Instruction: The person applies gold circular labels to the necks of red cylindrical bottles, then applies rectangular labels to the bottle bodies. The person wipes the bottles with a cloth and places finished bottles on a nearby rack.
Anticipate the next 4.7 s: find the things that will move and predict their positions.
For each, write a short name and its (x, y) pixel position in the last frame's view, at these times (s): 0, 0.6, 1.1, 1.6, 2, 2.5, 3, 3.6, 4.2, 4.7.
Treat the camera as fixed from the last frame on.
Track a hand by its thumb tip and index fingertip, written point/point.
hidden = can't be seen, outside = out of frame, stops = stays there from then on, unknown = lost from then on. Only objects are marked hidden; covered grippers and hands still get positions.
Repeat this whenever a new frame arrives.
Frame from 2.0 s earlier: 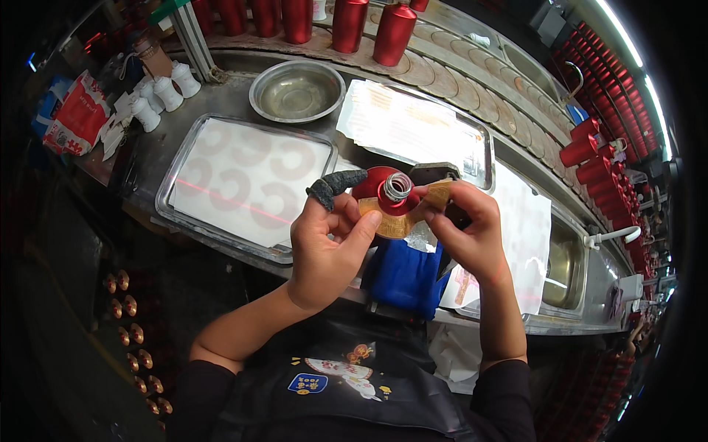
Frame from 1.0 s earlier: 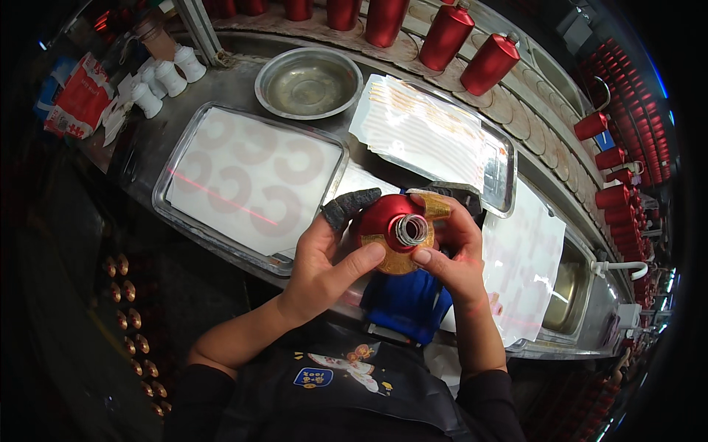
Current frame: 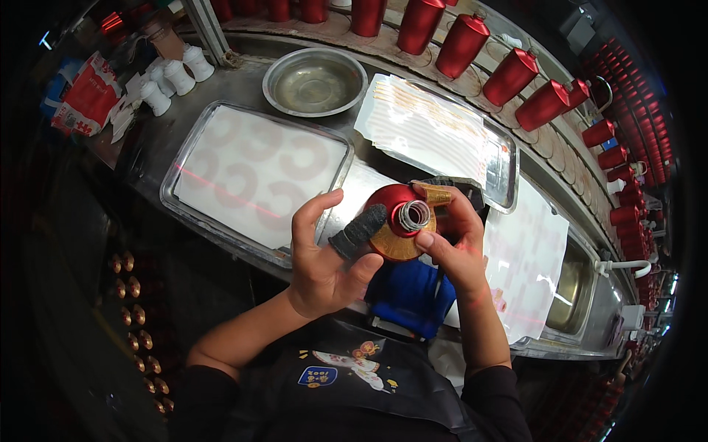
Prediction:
red bottle: (395, 214) (394, 212) (391, 223) (385, 229) (388, 232) (383, 236) (380, 236) (384, 235) stops
gold ring-shaped label: (398, 245) (402, 234) (388, 235) (385, 245) (382, 247) (383, 248) (379, 245) (385, 242) (386, 245) (386, 248)
dark blue squeegee: hidden (447, 268) (436, 264) (435, 280) (430, 286) (429, 299) (419, 297) (435, 273) (464, 230) (403, 293)
left hand: (378, 260)/(367, 226) (415, 265)/(400, 250) (400, 255)/(392, 184) (388, 268)/(381, 194) (385, 284)/(380, 197) (386, 273)/(389, 200) (385, 256)/(387, 207) (381, 258)/(387, 199) (381, 263)/(388, 197) (382, 280)/(391, 206)
right hand: (414, 236)/(415, 190) (438, 212)/(422, 186) (412, 218)/(411, 189) (411, 231)/(413, 202) (403, 242)/(411, 210) (418, 242)/(416, 214) (396, 254)/(406, 220) (418, 270)/(433, 250) (446, 233)/(460, 215) (403, 301)/(406, 298)

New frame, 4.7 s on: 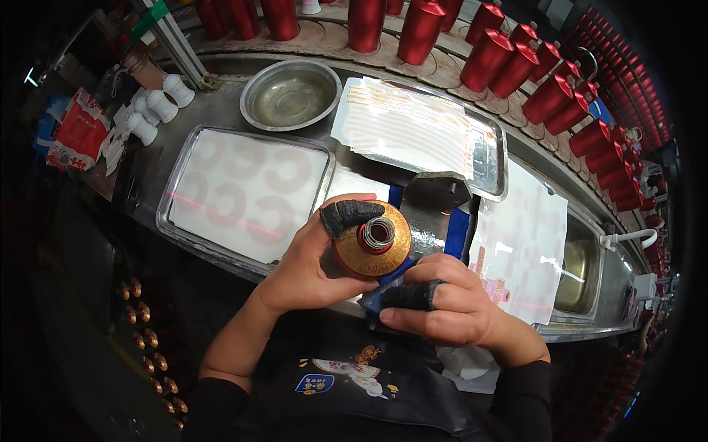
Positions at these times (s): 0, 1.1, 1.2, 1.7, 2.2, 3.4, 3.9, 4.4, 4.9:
red bottle: (371, 240) (380, 241) (380, 239) (378, 238) (382, 235) (358, 245) (357, 249) (363, 249) (366, 242)
gold ring-shaped label: (372, 253) (378, 248) (376, 249) (373, 246) (378, 241) (358, 256) (357, 258) (364, 259) (366, 248)
dark blue squeegee: (389, 297) (401, 270) (399, 267) (393, 267) (391, 263) (422, 227) (441, 198) (362, 190) (397, 165)
left hand: (372, 284)/(372, 210) (391, 282)/(380, 198) (383, 285)/(385, 204) (392, 281)/(369, 206) (391, 265)/(355, 200) (370, 282)/(361, 207) (354, 309)/(348, 176) (364, 293)/(363, 188) (370, 285)/(367, 191)
right hand: (391, 305)/(392, 302) (404, 285)/(395, 278) (402, 282)/(395, 276) (393, 282)/(387, 275) (393, 281)/(385, 272) (400, 228)/(410, 208) (408, 197)/(417, 176) (347, 215)/(342, 192) (380, 177)/(383, 162)

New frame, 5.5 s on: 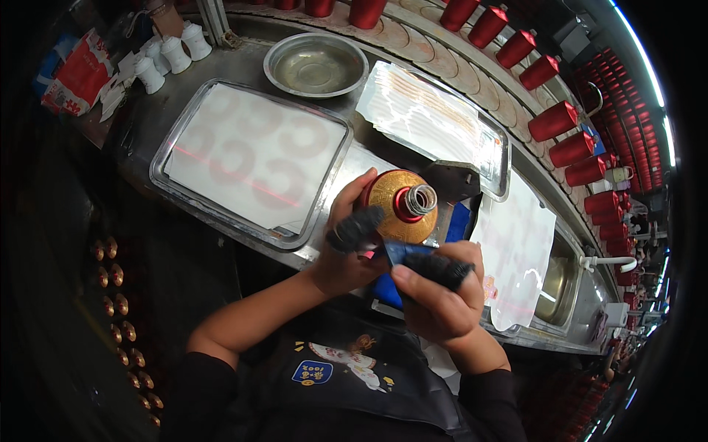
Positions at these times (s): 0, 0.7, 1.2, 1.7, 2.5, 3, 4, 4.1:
red bottle: (396, 207) (430, 270) (436, 251) stops
gold ring-shaped label: (399, 215) (446, 216) (450, 203) (450, 203) (450, 203) (450, 203) hidden hidden
dark blue squeegee: (410, 259) hidden hidden hidden hidden (475, 285) hidden hidden
thin gold strip label: hidden hidden (416, 109) (416, 109) (417, 106) (433, 108) (402, 297) (401, 292)
left hand: (408, 255)/(378, 179) (457, 259)/(414, 218) (373, 91)/(339, 80) (359, 89)/(328, 70) (348, 84)/(332, 69) (368, 71)/(362, 62) (378, 287)/(373, 264) (373, 279)/(370, 249)
right hand: (397, 280)/(395, 270) (418, 301)/(443, 260) (445, 273)/(458, 238) (448, 263)/(460, 231) (452, 259)/(464, 228) (481, 241)/(494, 211) (426, 311)/(430, 315) (428, 309)/(431, 314)

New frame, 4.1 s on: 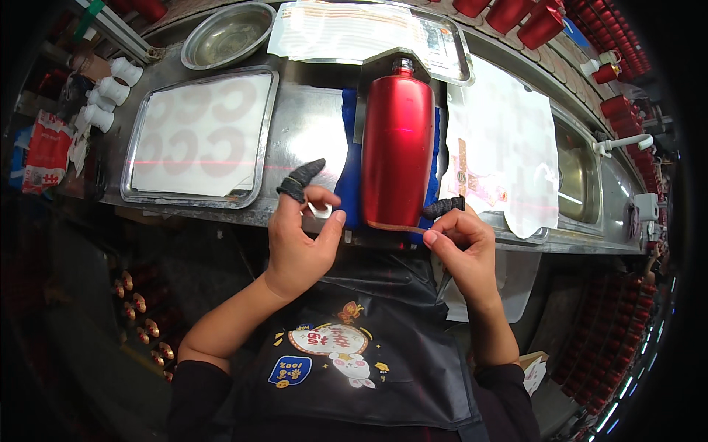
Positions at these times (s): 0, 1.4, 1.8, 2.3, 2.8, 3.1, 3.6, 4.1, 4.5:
red bottle: (398, 147) (426, 154) (429, 154) (433, 154) (439, 154) (440, 154) (443, 154) (445, 155) (439, 153)
dark blue squeegee: hidden (462, 277) (462, 276) (465, 276) (469, 275) (471, 276) stops
thin gold strip label: (395, 228) (416, 229) (419, 227) (413, 228) (427, 228) (427, 228) (433, 228) stops
left hand: (343, 216)/(323, 180) (396, 221)/(372, 154) (405, 223)/(374, 155) (394, 211)/(371, 154) (411, 222)/(383, 157) (413, 220)/(383, 155) (420, 224)/(387, 155) (424, 225)/(391, 158) (410, 254)/(408, 228)
right hand: (425, 235)/(432, 241) (448, 228)/(453, 236) (449, 226)/(453, 234) (453, 227)/(457, 234) (457, 225)/(461, 233) (460, 226)/(464, 234) stops

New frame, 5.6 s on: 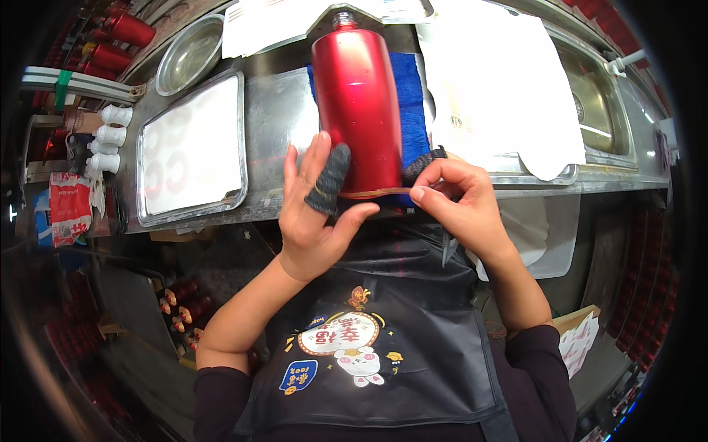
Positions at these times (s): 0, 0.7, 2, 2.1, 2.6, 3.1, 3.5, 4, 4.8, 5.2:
dark blue squeegee: (448, 246) hidden (447, 242) (451, 247) (465, 245) (454, 244) (466, 249) (465, 246) (463, 241) (453, 245)
thin gold strip label: (375, 193) (403, 189) (389, 192) (382, 194) (397, 193) (385, 194) (390, 195) (395, 194) (405, 192) (389, 194)
left hand: (366, 208)/(345, 156) (367, 214)/(379, 191) (383, 194)/(381, 147) (374, 202)/(359, 156) (360, 219)/(360, 194) (381, 194)/(367, 143) (360, 224)/(349, 195) (388, 200)/(396, 173) (368, 217)/(376, 194) (385, 194)/(373, 146)
right hand: (412, 192)/(419, 197) (426, 186)/(432, 190) (417, 193)/(423, 193) (417, 198)/(424, 198) (434, 191)/(440, 193) (418, 194)/(425, 194) (434, 194)/(439, 196) (424, 190)/(430, 191) (431, 187)/(436, 190) (421, 191)/(427, 192)

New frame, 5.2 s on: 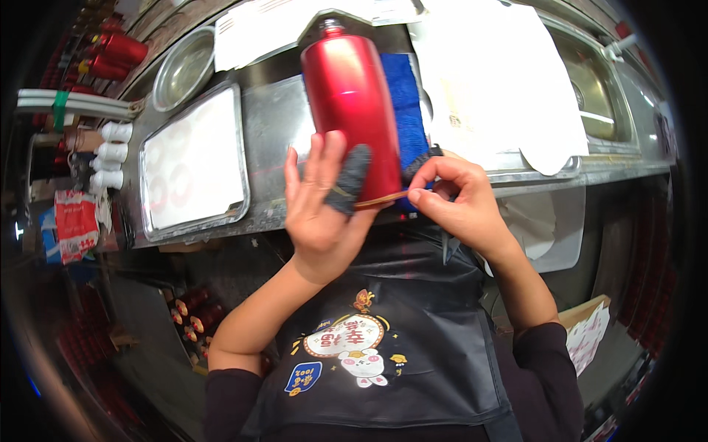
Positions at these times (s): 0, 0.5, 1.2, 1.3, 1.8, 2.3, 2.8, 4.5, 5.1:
dark blue squeegee: (449, 246) (457, 249) (445, 253) (449, 253) (451, 245) (418, 263) hidden hidden hidden
left hand: (379, 200)/(363, 153) (360, 232)/(346, 202) (356, 217)/(334, 179) (355, 228)/(336, 195) (367, 219)/(382, 200) (355, 228)/(331, 190) (358, 232)/(349, 203) (341, 196)/(351, 157) (338, 185)/(351, 131)
right hand: (414, 195)/(420, 195) (422, 198)/(429, 200) (409, 199)/(416, 201) (412, 198)/(419, 200) (415, 191)/(419, 193) (392, 207)/(409, 182) (362, 205)/(404, 161) (370, 219)/(372, 203) (371, 230)/(370, 213)

